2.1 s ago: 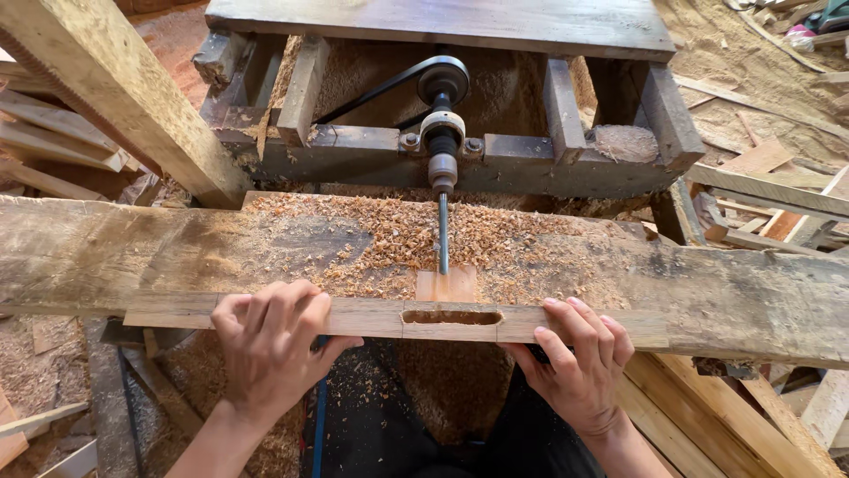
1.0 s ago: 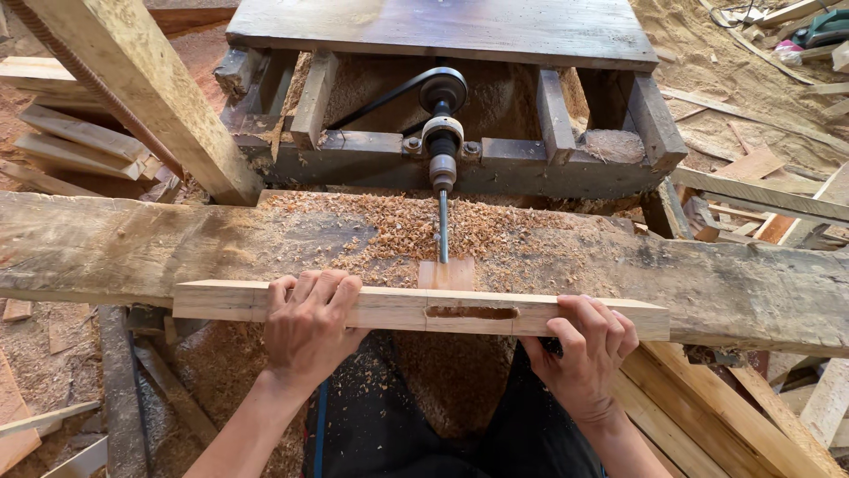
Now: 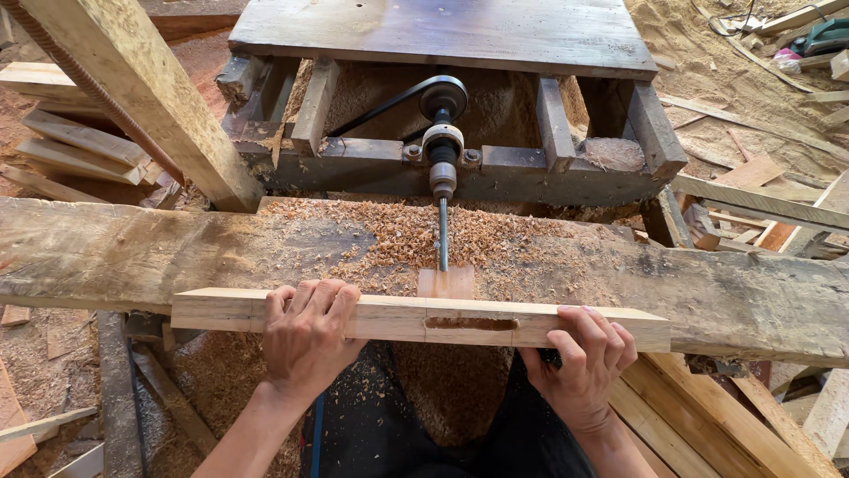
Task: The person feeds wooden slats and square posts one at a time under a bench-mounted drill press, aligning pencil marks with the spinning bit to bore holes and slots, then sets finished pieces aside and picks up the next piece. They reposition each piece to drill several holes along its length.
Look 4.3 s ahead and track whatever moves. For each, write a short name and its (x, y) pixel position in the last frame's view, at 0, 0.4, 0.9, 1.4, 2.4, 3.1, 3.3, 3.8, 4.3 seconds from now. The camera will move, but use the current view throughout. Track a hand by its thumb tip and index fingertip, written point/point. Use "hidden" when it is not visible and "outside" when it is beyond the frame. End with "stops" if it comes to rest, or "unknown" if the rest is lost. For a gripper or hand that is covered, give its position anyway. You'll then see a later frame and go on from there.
pale wooden slat with a mortise slot: (421, 320) (421, 319) (421, 320) (421, 321) (421, 320) (464, 320) (496, 315) (540, 304) (564, 308)
left hand: (375, 321)/(353, 293) (378, 318)/(354, 293) (375, 324)/(354, 294) (373, 320)/(353, 295) (376, 321)/(352, 295) (414, 338)/(385, 297) (430, 332)/(399, 287) (382, 320)/(343, 280) (399, 305)/(373, 298)
right hand: (517, 336)/(553, 335) (517, 337)/(553, 334) (518, 337)/(555, 337) (516, 338)/(553, 336) (516, 338)/(553, 336) (492, 341)/(532, 302) (514, 329)/(552, 289) (565, 325)/(605, 280) (531, 342)/(538, 283)

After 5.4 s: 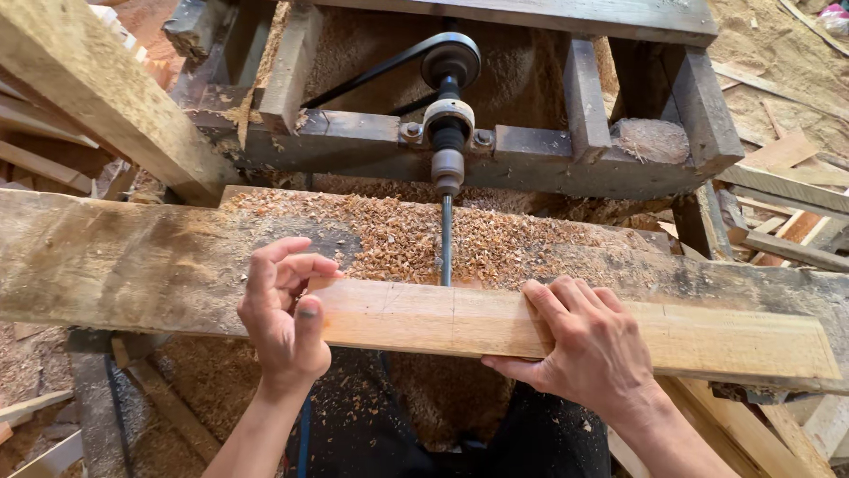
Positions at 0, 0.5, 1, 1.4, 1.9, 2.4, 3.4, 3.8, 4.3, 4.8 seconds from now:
pale wooden slat with a mortise slot: (573, 329) (572, 319) (575, 303) (586, 315) (577, 306) (576, 306) (598, 334) (604, 337) (576, 331) (576, 329)
left hand: (310, 297)/(307, 244) (312, 302)/(306, 241) (313, 290)/(311, 244) (308, 253)/(318, 214) (310, 263)/(315, 228) (322, 264)/(316, 223) (332, 320)/(330, 304) (333, 286)/(338, 301) (307, 268)/(316, 266) (304, 258)/(314, 253)
right hand: (487, 367)/(527, 289) (493, 367)/(527, 287) (492, 356)/(530, 276) (489, 351)/(532, 276) (490, 346)/(535, 279) (489, 352)/(533, 281) (513, 352)/(561, 325) (511, 369)/(545, 303) (483, 366)/(525, 297) (483, 357)/(529, 297)

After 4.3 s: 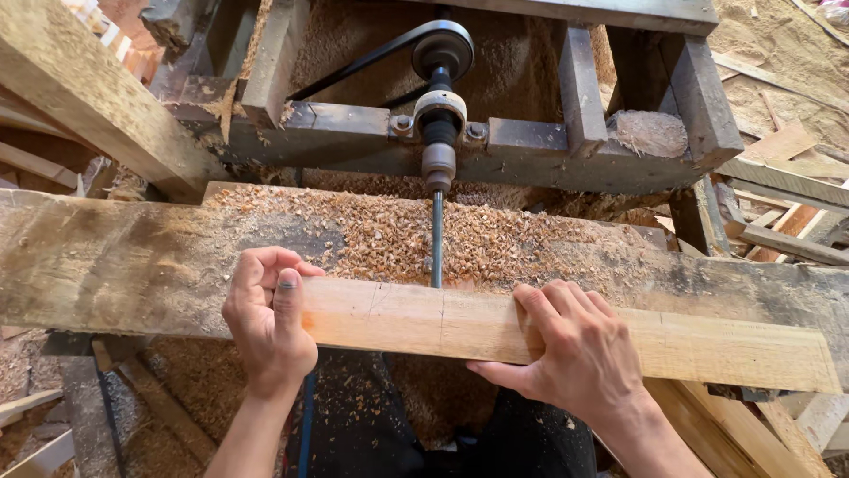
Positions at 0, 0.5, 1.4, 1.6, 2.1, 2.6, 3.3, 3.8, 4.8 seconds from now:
pale wooden slat with a mortise slot: (570, 335) (570, 333) (567, 332) (568, 327) (568, 311) (568, 303) (593, 347) (577, 359) (609, 329)
left hand: (287, 271)/(299, 267) (283, 261)/(297, 254) (283, 223)/(302, 238) (288, 219)/(306, 235) (274, 251)/(294, 258) (267, 256)/(293, 267) (287, 299)/(293, 300) (290, 381)/(292, 337) (332, 324)/(342, 291)
right hand: (475, 369)/(519, 297) (475, 360)/(522, 298) (471, 357)/(518, 298) (473, 357)/(515, 294) (480, 349)/(516, 282) (481, 347)/(519, 276) (489, 389)/(527, 313) (501, 387)/(544, 340) (539, 382)/(577, 313)

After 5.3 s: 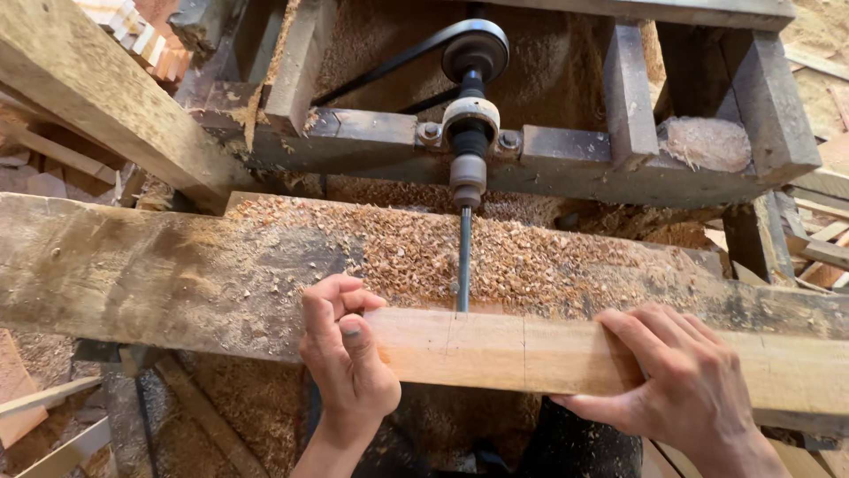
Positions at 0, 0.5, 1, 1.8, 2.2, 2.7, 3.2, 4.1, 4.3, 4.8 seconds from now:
pale wooden slat with a mortise slot: (663, 362) (657, 345) (653, 360) (663, 362) (664, 383) (664, 399) (659, 387) (653, 363) (653, 359) (646, 350)
left hand: (348, 319)/(357, 287) (357, 322)/(370, 296) (356, 287)/(377, 269) (360, 268)/(374, 257) (365, 283)/(377, 276) (370, 386)/(361, 349) (356, 393)/(366, 339) (327, 324)/(345, 284) (327, 326)/(342, 285) (339, 308)/(351, 274)
right hand: (571, 401)/(608, 323) (569, 388)/(605, 306) (563, 394)/(610, 317) (563, 381)/(606, 322) (563, 395)/(606, 333) (565, 412)/(630, 374) (567, 404)/(624, 352) (546, 393)/(594, 321) (549, 392)/(593, 318) (547, 384)/(590, 307)

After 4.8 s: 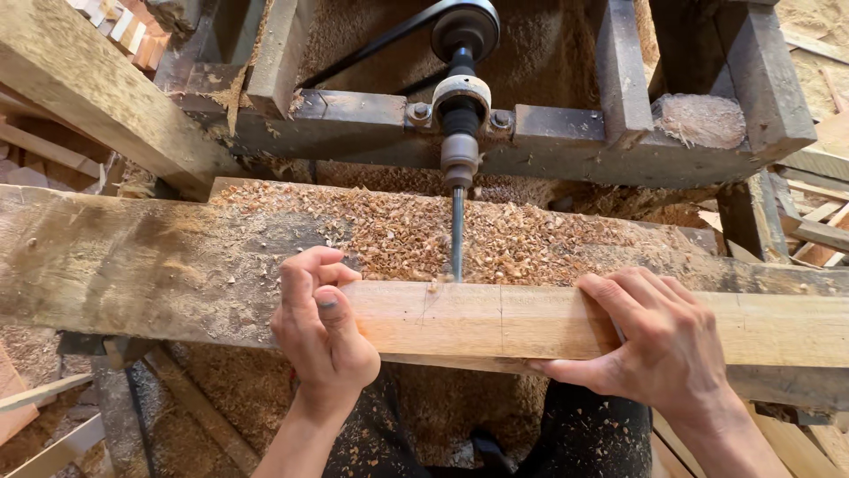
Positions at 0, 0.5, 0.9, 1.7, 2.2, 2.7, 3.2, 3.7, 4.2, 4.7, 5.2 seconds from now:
pale wooden slat with a mortise slot: (641, 327) (641, 346) (644, 342) (641, 369) (639, 347) (630, 344) (625, 336) (621, 332) (628, 326) (635, 367) (631, 375)
left hand: (325, 290)/(339, 257) (329, 248)/(348, 231) (330, 249)/(349, 238) (318, 363)/(311, 320) (300, 300)/(321, 258) (287, 296)/(316, 261) (301, 279)/(320, 249) (309, 248)/(327, 228) (315, 254)/(333, 244) (314, 283)/(324, 271) (301, 370)/(295, 329)
right hand: (542, 365)/(585, 288) (533, 372)/(588, 300) (537, 361)/(588, 301) (531, 390)/(593, 337) (530, 383)/(578, 305) (522, 376)/(571, 300) (521, 369)/(573, 294) (518, 364)/(571, 286) (524, 357)/(570, 289) (528, 384)/(571, 315) (517, 384)/(577, 337)

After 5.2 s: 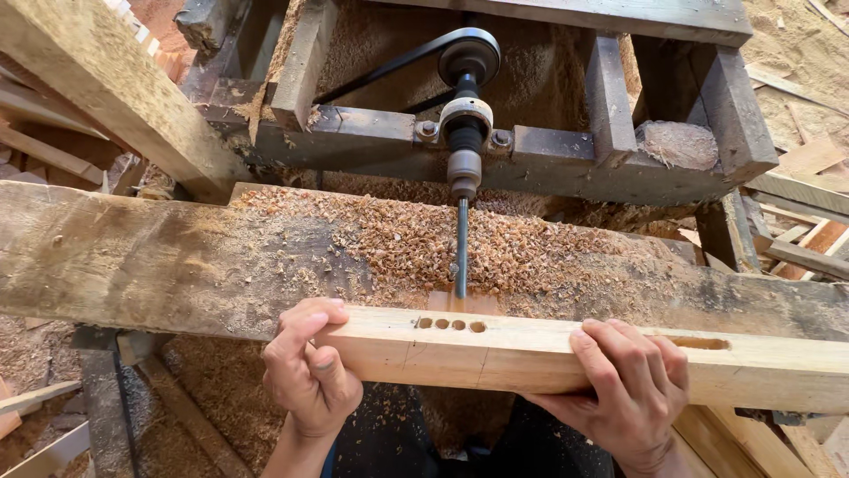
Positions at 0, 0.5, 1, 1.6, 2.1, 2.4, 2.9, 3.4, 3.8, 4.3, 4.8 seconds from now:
pale wooden slat with a mortise slot: (624, 362) (622, 344) (609, 316) (587, 288) (594, 290) (595, 289) (587, 286) (596, 308) (605, 353) (610, 385) (587, 399)
left hand: (326, 357)/(318, 321) (313, 310)/(324, 270) (307, 300)/(322, 279) (311, 299)/(327, 292) (311, 297)/(332, 290) (309, 311)/(332, 299) (312, 298)/(330, 292) (314, 270)/(336, 271) (321, 251)/(342, 266) (346, 205)/(360, 218) (352, 187)/(365, 199)
right hand: (518, 379)/(574, 333) (512, 377)/(556, 305) (514, 360)/(552, 290) (514, 344)/(549, 282) (517, 340)/(546, 274) (518, 324)/(548, 274) (516, 342)/(547, 276) (514, 347)/(554, 289) (512, 365)/(558, 316) (503, 378)/(559, 337) (477, 380)/(542, 343)

